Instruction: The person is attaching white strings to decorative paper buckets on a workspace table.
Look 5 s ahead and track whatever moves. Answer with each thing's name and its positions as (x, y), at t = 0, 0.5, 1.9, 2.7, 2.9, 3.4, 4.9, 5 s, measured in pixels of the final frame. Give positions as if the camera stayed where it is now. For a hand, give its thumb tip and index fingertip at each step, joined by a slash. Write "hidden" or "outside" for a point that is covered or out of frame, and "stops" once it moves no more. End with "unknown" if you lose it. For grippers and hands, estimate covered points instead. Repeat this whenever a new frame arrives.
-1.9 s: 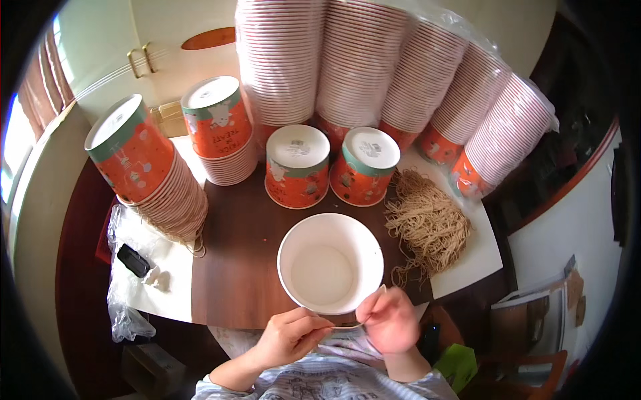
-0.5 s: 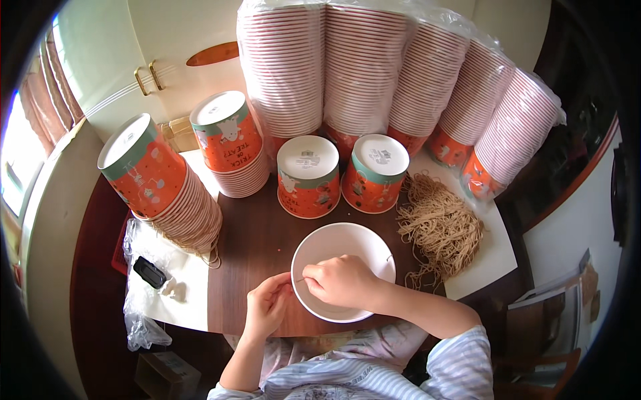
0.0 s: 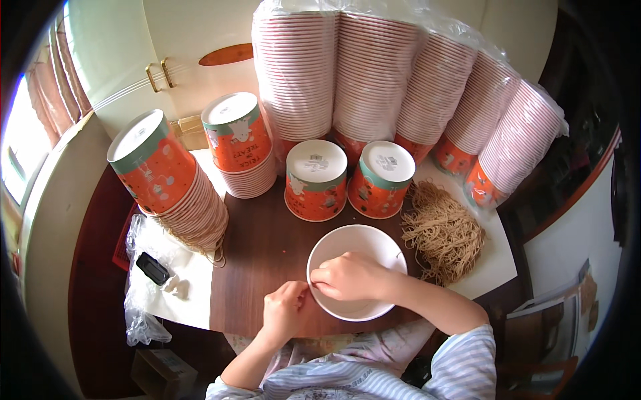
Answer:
orange paper bucket with white interior: (357, 270) (366, 254) stops
piece of beige string: (311, 285) (355, 283) (339, 295) (381, 255) stops
left hand: (308, 294)/(306, 288) (315, 325)/(316, 327) (334, 303)/(328, 300) (335, 309)/(330, 300) (332, 304)/(329, 297) (338, 307)/(338, 301) (340, 305)/(342, 292) (340, 304)/(342, 291)
right hand: (319, 285)/(321, 281) (366, 285)/(361, 277) (343, 318)/(347, 299) (344, 300)/(353, 288) (344, 302)/(349, 291) (346, 301)/(348, 292) (347, 301)/(355, 292) (347, 301)/(356, 292)

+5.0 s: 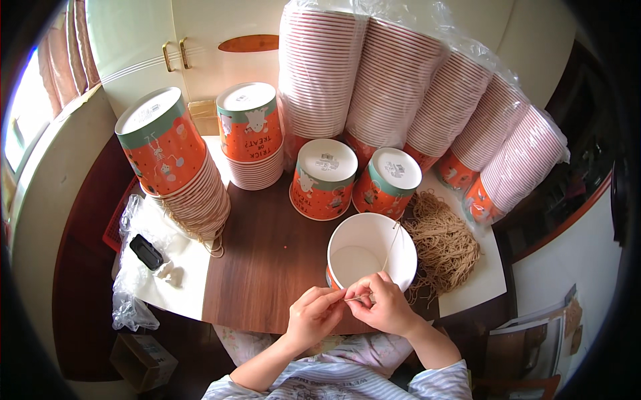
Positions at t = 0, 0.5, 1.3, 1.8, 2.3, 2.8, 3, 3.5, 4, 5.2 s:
orange paper bucket with white interior: (373, 257) (372, 257) (370, 258) (375, 258) (366, 262) (363, 261) (362, 261) (362, 260) (364, 262) (365, 268)
piece of beige string: (387, 260) (387, 262) (394, 271) (398, 277) (391, 274) (389, 267) (388, 267) (386, 268) (382, 290) (381, 297)
left hand: (340, 304)/(344, 291) (339, 298)/(341, 296) (342, 310)/(350, 302) (344, 309)/(344, 303) (346, 310)/(347, 305) (342, 300)/(345, 295) (338, 298)/(341, 293) (328, 291)/(327, 290) (325, 322)/(329, 317) (342, 321)/(343, 317)
right hand: (349, 301)/(359, 293) (351, 297)/(356, 291) (353, 308)/(357, 306) (360, 310)/(364, 308) (360, 307)/(365, 304) (357, 298)/(360, 294) (354, 297)/(357, 294) (356, 297)/(360, 296) (348, 328)/(349, 325) (354, 327)/(353, 323)

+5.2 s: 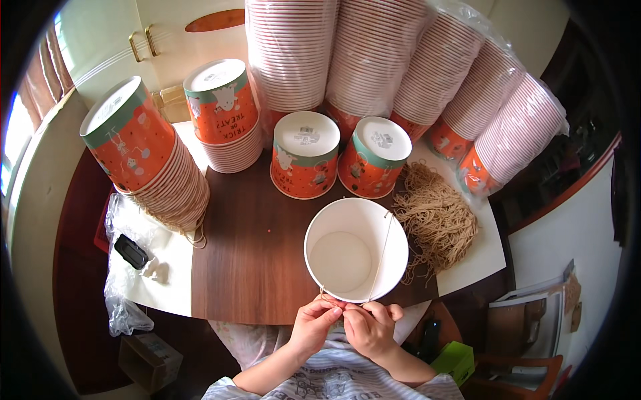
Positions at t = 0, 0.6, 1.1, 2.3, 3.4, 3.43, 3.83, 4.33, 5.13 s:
orange paper bucket with white interior: (356, 250) (350, 245) (344, 240) (353, 233) (100, 66) (105, 68) (125, 105) (125, 128) (125, 132)
piece of beige string: (375, 280) (400, 261) (393, 249) (391, 278) (139, 148) (143, 146) (164, 151) (166, 177) hidden
left hand: (335, 309)/(336, 304) (334, 297)/(338, 296) (341, 296)/(343, 294) (311, 229)/(302, 237) (87, 94)/(83, 96) (90, 95)/(85, 97) (118, 127)/(114, 120) (122, 166)/(105, 131) (119, 172)/(98, 155)
right hand: (348, 314)/(346, 310) (391, 284)/(388, 284) (347, 304)/(351, 303) (365, 309)/(369, 302) (160, 154)/(151, 144) (160, 153)/(151, 143) (184, 151)/(178, 144) (170, 157)/(177, 133) (182, 180)/(189, 150)

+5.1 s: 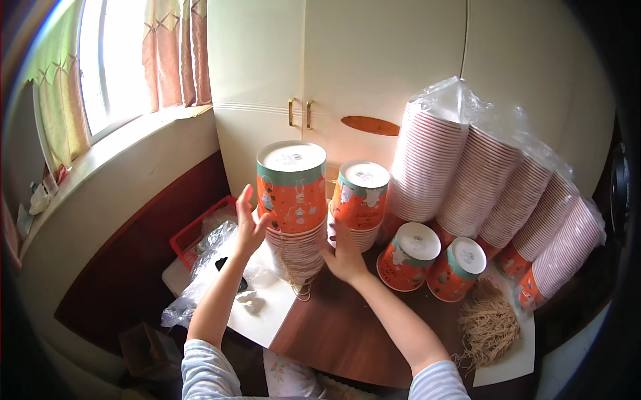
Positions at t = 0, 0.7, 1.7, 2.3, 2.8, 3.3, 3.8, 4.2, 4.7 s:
orange paper bucket with white interior: (409, 257) (409, 257) (417, 252) (405, 324) (411, 341) (407, 343) (400, 354) stops
left hand: (268, 213)/(249, 187) (363, 190)/(361, 181) (406, 248)/(405, 243) (373, 304)/(386, 302) (367, 325)/(379, 322) (396, 307)/(393, 300) (399, 318)/(399, 312) (399, 321)/(396, 315) (403, 323)/(399, 317)
right hand: (319, 244)/(331, 224) (350, 398)/(355, 384) (399, 389)/(406, 377) (453, 363)/(460, 318) (453, 348)/(460, 309) (432, 362)/(449, 324) (439, 337)/(432, 329) (424, 322)/(416, 319) (417, 321)/(409, 318)

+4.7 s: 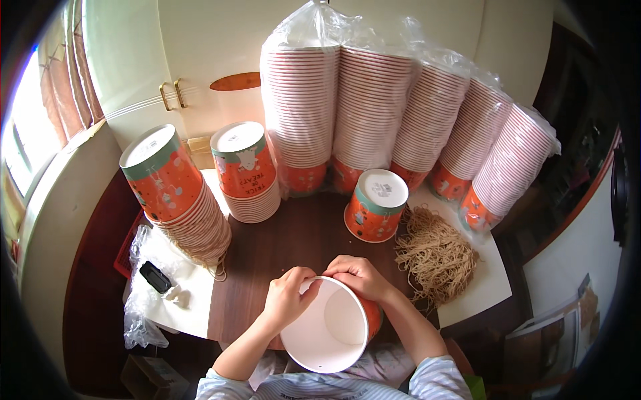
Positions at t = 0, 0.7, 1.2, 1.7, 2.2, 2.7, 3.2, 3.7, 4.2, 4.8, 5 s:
orange paper bucket with white interior: (329, 323) (336, 327) (324, 314) (332, 316) (341, 320) (344, 321) (345, 321) (344, 321) (353, 292) (346, 290) (346, 290)
piece of beige string: hidden hidden hidden (397, 247) (328, 271) (382, 276) (382, 276) (380, 277) (375, 266) (318, 302) (316, 303)
left hand: (318, 283)/(310, 278) (326, 286)/(319, 281) (302, 278)/(299, 275) (298, 287)/(300, 278) (302, 297)/(307, 284) (302, 305)/(309, 292) (303, 305)/(309, 293) (304, 298)/(310, 289) (303, 308)/(306, 303) (261, 305)/(267, 309) (234, 294)/(237, 297)
right hand: (333, 277)/(323, 276) (331, 276)/(328, 275) (397, 248)/(396, 247) (398, 243)/(398, 243) (336, 272)/(335, 267) (321, 294)/(320, 292) (320, 294)/(320, 293) (317, 296)/(318, 294) (321, 298)/(319, 291) (331, 302)/(331, 295) (333, 302)/(335, 296)

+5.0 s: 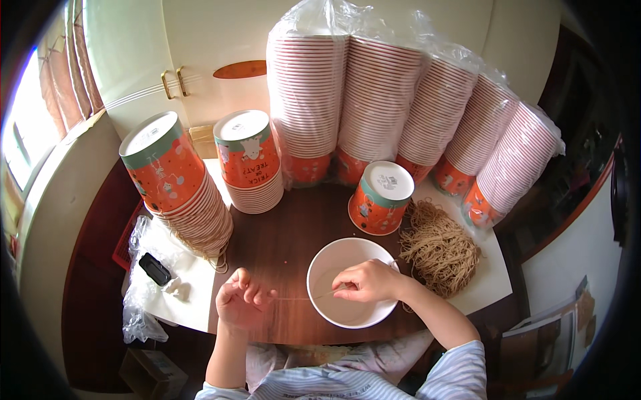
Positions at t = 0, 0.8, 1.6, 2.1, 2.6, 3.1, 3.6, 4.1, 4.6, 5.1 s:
piece of beige string: (320, 297) (316, 293) (315, 294) (313, 286) (311, 290) (311, 308) (312, 299) (313, 299) (316, 294) (318, 296)
left hand: (236, 287)/(240, 290) (305, 281)/(307, 279) (311, 290)/(315, 288) (311, 291)/(315, 292) (305, 289)/(309, 293) (305, 298)/(303, 296) (306, 303)/(301, 288) (310, 304)/(304, 290) (305, 307)/(304, 299) (310, 300)/(310, 292)
right hand: (337, 295)/(339, 289) (340, 283)/(329, 286) (326, 281)/(320, 284) (326, 283)/(324, 284) (318, 299)/(324, 297) (311, 324)/(319, 318) (317, 304)/(317, 301) (316, 306)/(319, 299) (322, 298)/(327, 294) (323, 302)/(323, 297)

